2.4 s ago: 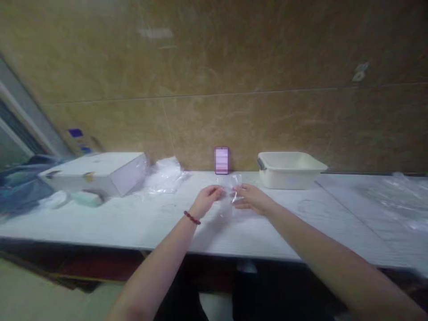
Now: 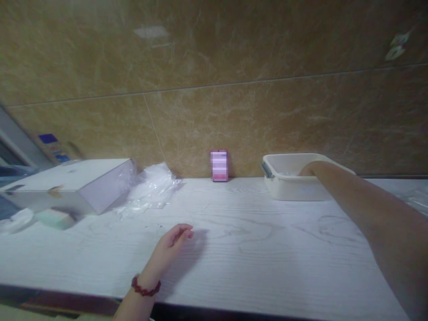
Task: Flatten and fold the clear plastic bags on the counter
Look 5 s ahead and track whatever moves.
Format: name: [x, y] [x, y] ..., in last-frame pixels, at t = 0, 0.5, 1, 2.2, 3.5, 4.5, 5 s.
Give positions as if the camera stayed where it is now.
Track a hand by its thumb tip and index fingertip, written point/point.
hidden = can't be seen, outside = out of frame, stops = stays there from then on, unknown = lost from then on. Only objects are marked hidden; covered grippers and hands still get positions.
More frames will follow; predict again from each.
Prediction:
clear plastic bag: hidden hidden hidden hidden hidden [134, 195] [123, 189]
left hand: [189, 232]/[192, 230] [189, 233]/[192, 231] [188, 233]/[192, 231] [167, 219]/[169, 214] [152, 195]/[152, 194] [134, 181]/[134, 185] [116, 174]/[119, 181]

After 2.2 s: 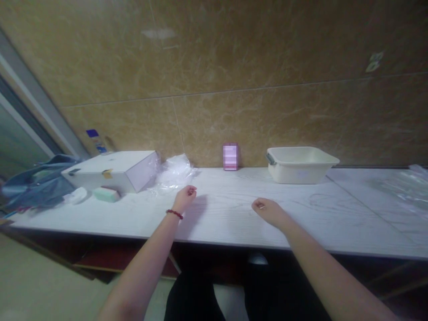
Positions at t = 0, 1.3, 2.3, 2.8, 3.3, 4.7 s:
clear plastic bag: hidden hidden [166, 177] [159, 172] hidden [231, 221]
left hand: [195, 193]/[195, 190] [178, 179]/[177, 178] [166, 166]/[165, 170] [155, 160]/[155, 166] unknown
right hand: [254, 207]/[253, 209] [256, 204]/[254, 204] [258, 205]/[255, 205] [257, 205]/[254, 205] [250, 203]/[248, 202] [248, 199]/[244, 210]

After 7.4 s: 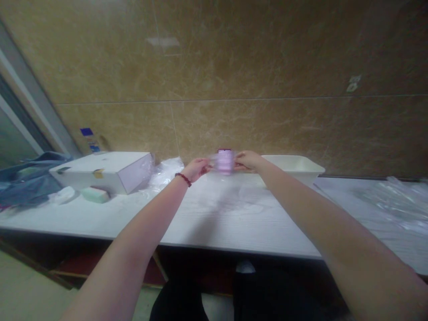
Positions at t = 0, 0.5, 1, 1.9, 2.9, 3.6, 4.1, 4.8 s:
clear plastic bag: [229, 180] [222, 175] [222, 162] [224, 205] [222, 206] [220, 203] stops
left hand: [210, 163]/[209, 162] [210, 164]/[208, 166] [208, 160]/[206, 158] [209, 215]/[211, 214] [242, 246]/[241, 226] stops
right hand: [232, 161]/[234, 160] [231, 157]/[230, 157] [230, 149]/[231, 149] [238, 220]/[231, 218] [224, 205]/[219, 195] unknown

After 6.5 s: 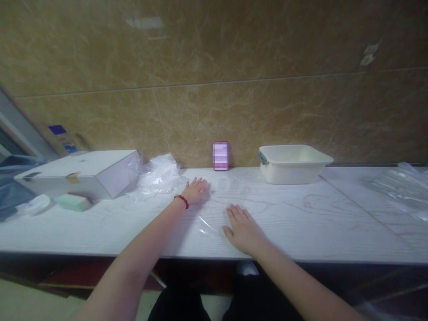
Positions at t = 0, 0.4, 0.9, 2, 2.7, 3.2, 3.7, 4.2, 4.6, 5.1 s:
left hand: [207, 188]/[207, 182] [206, 229]/[206, 205] [193, 209]/[191, 199] [200, 196]/[201, 195] [201, 205]/[202, 204] [203, 214]/[203, 207] [199, 201]/[202, 198] [203, 210]/[206, 203] stops

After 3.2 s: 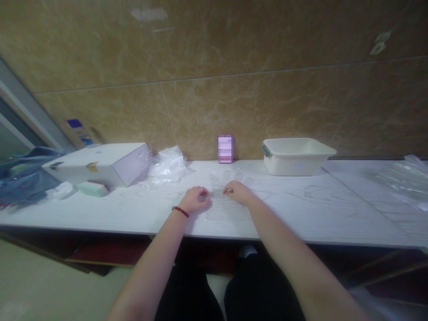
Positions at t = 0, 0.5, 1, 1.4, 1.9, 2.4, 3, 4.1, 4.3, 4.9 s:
clear plastic bag: [223, 197] [225, 195] [224, 196] [224, 197] [226, 196] [229, 196] [237, 193] stops
left hand: [209, 200]/[209, 195] [205, 189]/[208, 187] [209, 197]/[212, 191] [211, 198]/[214, 191] [209, 200]/[212, 191] [209, 197]/[213, 188] [229, 187]/[230, 185] [236, 175]/[237, 174] [237, 174]/[239, 178] [231, 183]/[232, 179]
right hand: [228, 192]/[223, 194] [231, 190]/[224, 191] [223, 195]/[222, 193] [226, 195]/[224, 191] [231, 192]/[230, 187] [254, 178]/[256, 178] [252, 178]/[253, 177] [246, 181]/[245, 171] [243, 182]/[241, 173] [245, 183]/[242, 183]

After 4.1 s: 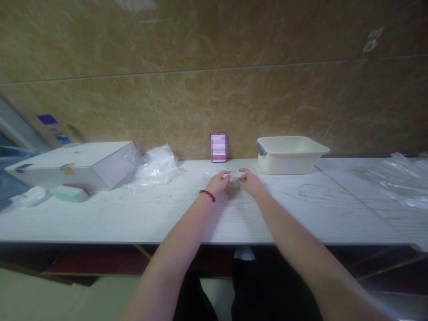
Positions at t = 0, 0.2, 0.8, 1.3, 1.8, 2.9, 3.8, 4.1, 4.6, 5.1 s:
clear plastic bag: [229, 191] [229, 191] [230, 193] [229, 193] [229, 193] [224, 195] [221, 206] [221, 205] [223, 192] [223, 189]
left hand: [230, 176]/[230, 174] [231, 174]/[233, 178] [224, 183]/[226, 180] [223, 182]/[223, 179] [227, 186]/[228, 181] [215, 220]/[215, 203] [207, 216]/[210, 215] [212, 235]/[210, 215] [210, 186]/[209, 189] [209, 187]/[205, 178]
right hand: [240, 181]/[238, 171] [237, 182]/[235, 173] [238, 183]/[236, 183] [237, 186]/[236, 183] [238, 187]/[235, 183] [239, 189]/[236, 182] [248, 245]/[236, 207] [238, 216]/[229, 209] [235, 184]/[235, 184] [234, 183]/[235, 177]

